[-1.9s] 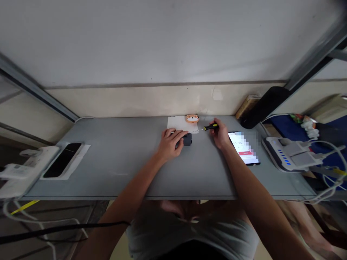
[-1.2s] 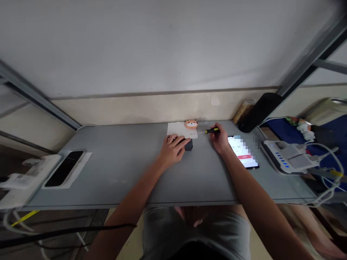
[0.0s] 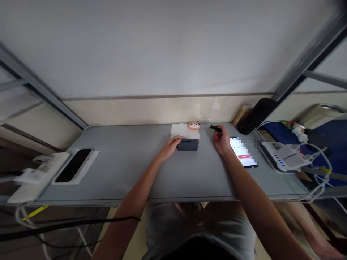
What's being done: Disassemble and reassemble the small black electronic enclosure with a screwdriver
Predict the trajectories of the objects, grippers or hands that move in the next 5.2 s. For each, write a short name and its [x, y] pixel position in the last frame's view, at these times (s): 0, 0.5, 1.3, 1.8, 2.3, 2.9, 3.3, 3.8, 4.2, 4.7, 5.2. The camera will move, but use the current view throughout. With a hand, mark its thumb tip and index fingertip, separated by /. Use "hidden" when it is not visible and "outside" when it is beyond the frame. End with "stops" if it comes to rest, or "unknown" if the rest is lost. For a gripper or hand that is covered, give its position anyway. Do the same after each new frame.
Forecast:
black and yellow screwdriver: [215, 128] [216, 130] [210, 146] [208, 146] [202, 146] [208, 138] [207, 138] [211, 137] [212, 136] [216, 135] [215, 135]
left hand: [180, 138]/[186, 140] [183, 144]/[182, 139] [181, 143]/[182, 140] [180, 143]/[181, 139] [180, 143]/[181, 141] [186, 145]/[186, 146] [185, 144]/[185, 145] [178, 132]/[180, 134] [176, 132]/[177, 134] [175, 137]/[176, 136] [170, 135]/[171, 136]
right hand: [221, 121]/[217, 127] [225, 121]/[218, 128] [212, 131]/[209, 144] [210, 135]/[207, 145] [197, 142]/[195, 149] [216, 127]/[209, 137] [213, 127]/[207, 137] [221, 125]/[213, 134] [222, 124]/[214, 134] [227, 126]/[218, 132] [225, 126]/[217, 133]

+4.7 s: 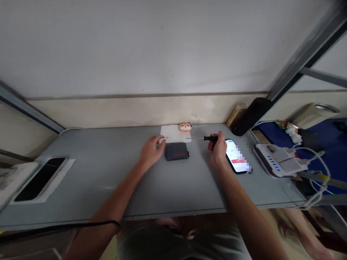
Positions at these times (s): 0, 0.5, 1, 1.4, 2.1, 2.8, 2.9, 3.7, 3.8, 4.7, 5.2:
black and yellow screwdriver: [209, 138] [208, 138] [206, 139] [205, 139] [204, 141] [202, 147] [201, 150] [201, 147] [203, 144] [196, 143] [201, 142]
black enclosure body: [177, 151] [177, 151] [177, 151] [177, 151] [180, 157] [173, 157] [173, 157] [174, 157] [174, 157] [172, 162] [171, 161]
left hand: [164, 141]/[165, 139] [159, 138]/[161, 140] [160, 139]/[161, 140] [163, 138]/[166, 139] [175, 156]/[180, 152] [167, 148]/[177, 151] [169, 146]/[176, 150] [174, 151]/[178, 155] [173, 151]/[180, 151] [175, 149]/[177, 149] [167, 142]/[168, 144]
right hand: [220, 128]/[211, 135] [218, 129]/[210, 136] [215, 128]/[208, 136] [215, 129]/[207, 137] [213, 130]/[205, 139] [208, 133]/[203, 143] [205, 135]/[201, 146] [206, 134]/[202, 144] [210, 133]/[204, 142] [203, 130]/[197, 140] [209, 129]/[202, 138]

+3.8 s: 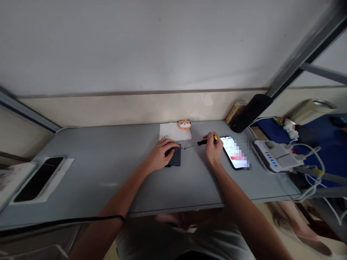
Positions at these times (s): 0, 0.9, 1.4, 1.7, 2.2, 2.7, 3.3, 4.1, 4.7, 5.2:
black and yellow screwdriver: [203, 142] [196, 141] [201, 139] [201, 139] [202, 139] [214, 139] [212, 139] [211, 150] [211, 148] [205, 153]
black enclosure body: [173, 155] [172, 160] [171, 159] [171, 159] [171, 159] [177, 159] [177, 159] [177, 159] [182, 156] [181, 156]
left hand: [173, 149]/[179, 148] [175, 147]/[176, 146] [167, 140]/[167, 142] [165, 137]/[165, 138] [168, 159]/[170, 148] [168, 147]/[167, 149] [162, 141]/[164, 142] [172, 169]/[177, 151] [177, 165]/[180, 149] [177, 166]/[180, 148]
right hand: [209, 131]/[204, 140] [203, 129]/[197, 138] [208, 127]/[201, 136] [209, 126]/[201, 136] [211, 127]/[204, 136] [228, 127]/[216, 135] [223, 128]/[215, 135] [217, 135]/[213, 147] [222, 137]/[215, 145] [211, 142]/[205, 152]

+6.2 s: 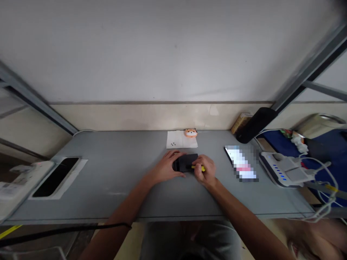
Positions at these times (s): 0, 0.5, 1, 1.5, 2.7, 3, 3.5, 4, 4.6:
black and yellow screwdriver: [198, 168] [214, 156] [206, 158] [194, 159] [216, 145] [216, 145] [217, 146] [220, 144] [220, 146]
black enclosure body: [184, 165] [181, 161] stops
black enclosure cover with red lettering: [189, 160] [205, 159] [202, 158] [207, 157] stops
green circuit board: hidden [191, 160] [191, 160] [191, 160] [191, 160] [191, 160] [193, 159] [194, 156] [193, 177]
left hand: [185, 176]/[186, 155] [180, 170]/[183, 153] [167, 153]/[175, 149] [170, 152]/[174, 154] [185, 145]/[184, 146] [187, 143]/[186, 143] [198, 164]/[197, 151] [196, 162]/[198, 146] [196, 182]/[199, 166]
right hand: [197, 163]/[193, 168] [219, 146]/[214, 155] [209, 149]/[204, 157] [196, 152]/[193, 159] [229, 138]/[220, 143] [228, 139]/[221, 144] [231, 140]/[222, 144] [235, 142]/[225, 144] [236, 141]/[227, 145]

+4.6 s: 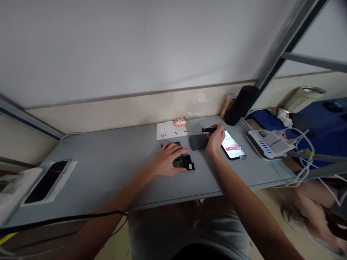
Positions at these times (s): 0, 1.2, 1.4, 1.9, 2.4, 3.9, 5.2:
black and yellow screwdriver: [207, 130] [197, 132] [196, 132] [193, 132] [189, 135] [197, 138] [203, 139]
left hand: [186, 167]/[189, 151] [158, 142]/[163, 144] [158, 143]/[163, 144] [159, 141]/[162, 143] [156, 140]/[159, 142] [150, 139]/[154, 137] [148, 140]/[153, 138]
right hand: [221, 123]/[213, 128] [208, 119]/[201, 129] [206, 119]/[200, 129] [202, 120]/[197, 130] [198, 123]/[194, 132] [204, 126]/[200, 136] [217, 127]/[209, 136]

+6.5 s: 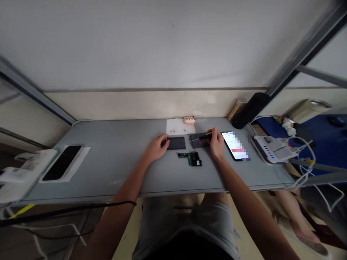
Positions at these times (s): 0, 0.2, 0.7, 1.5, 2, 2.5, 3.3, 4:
black and yellow screwdriver: [203, 137] [204, 137] [202, 136] [201, 138] [200, 140] [200, 138] [222, 144] [197, 150]
green circuit board: [191, 158] [191, 158] [191, 158] [191, 158] [191, 158] [191, 158] [191, 158] [188, 144]
left hand: [168, 141]/[170, 139] [167, 139]/[170, 138] [169, 140]/[170, 137] [166, 137]/[168, 135] [164, 136]/[166, 135] [166, 139]/[167, 137] [162, 137]/[165, 133] [162, 142]/[165, 139]
right hand: [214, 125]/[206, 134] [215, 125]/[206, 134] [213, 126]/[205, 134] [211, 127]/[202, 135] [208, 128]/[201, 136] [207, 127]/[201, 136] [230, 123]/[226, 140] [187, 152]/[188, 146]

